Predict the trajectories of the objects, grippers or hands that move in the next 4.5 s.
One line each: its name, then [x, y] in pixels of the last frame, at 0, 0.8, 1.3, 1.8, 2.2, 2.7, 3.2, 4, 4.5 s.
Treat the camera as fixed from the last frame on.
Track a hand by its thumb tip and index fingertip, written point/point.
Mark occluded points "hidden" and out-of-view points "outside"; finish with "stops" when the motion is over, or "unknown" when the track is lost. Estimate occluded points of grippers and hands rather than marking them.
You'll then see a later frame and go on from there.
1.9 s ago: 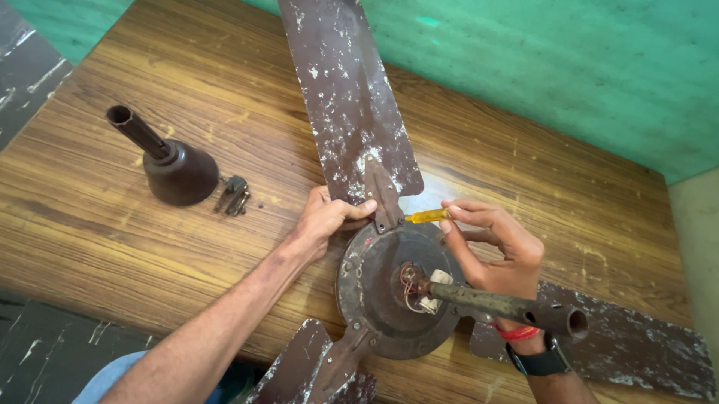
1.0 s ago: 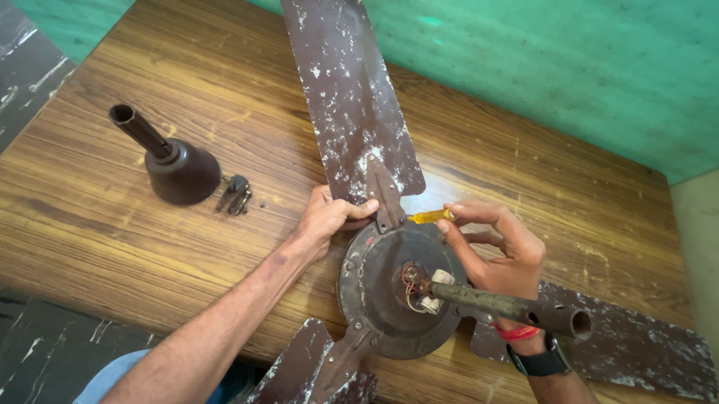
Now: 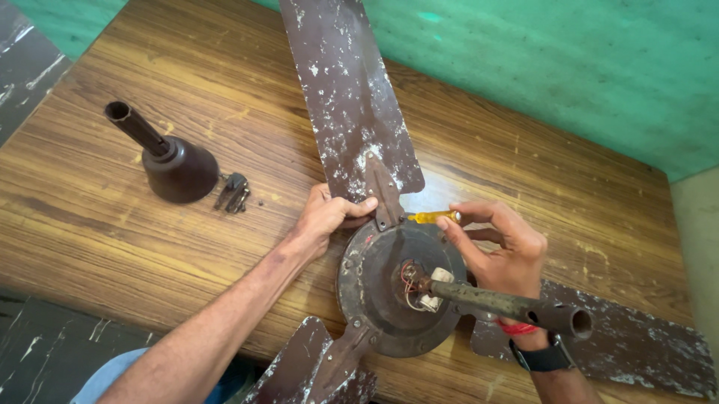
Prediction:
yellow tester screwdriver: [433, 218] [430, 216] [432, 216] [432, 216] [462, 195] [522, 219] [534, 278] [523, 296] [522, 284]
left hand: [371, 203]/[368, 200] [372, 203]/[369, 200] [370, 202]/[369, 200] [371, 202]/[369, 199] [370, 201]/[366, 196] [370, 199]/[365, 193] [362, 177]/[322, 172] [442, 323]/[449, 259] [437, 324]/[448, 265]
right hand: [448, 221]/[457, 205] [444, 223]/[452, 201] [445, 225]/[457, 208] [446, 221]/[460, 208] [486, 198]/[499, 183] [554, 219]/[562, 193] [564, 283]/[554, 266] [547, 287]/[551, 263] [525, 289]/[553, 257]

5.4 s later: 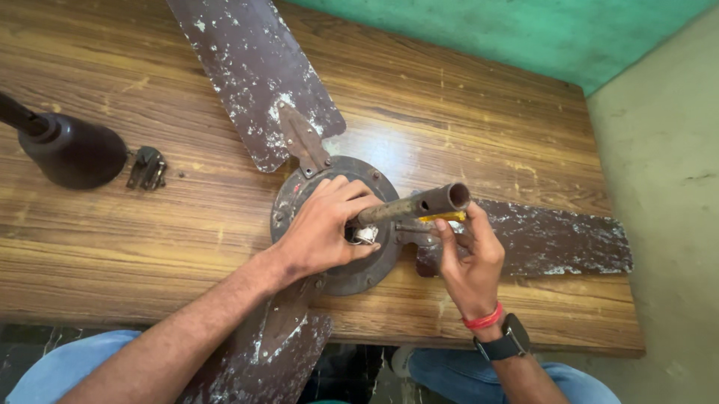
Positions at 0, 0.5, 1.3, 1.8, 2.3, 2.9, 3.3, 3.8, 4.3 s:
yellow tester screwdriver: [442, 218] [437, 218] [426, 218] [428, 221] [422, 219] stops
right hand: [440, 222]/[451, 197] [434, 221]/[444, 198] [431, 218]/[437, 202] [430, 214]/[433, 197] [431, 217]/[440, 205] [433, 217]/[442, 199] [434, 216]/[442, 203] stops

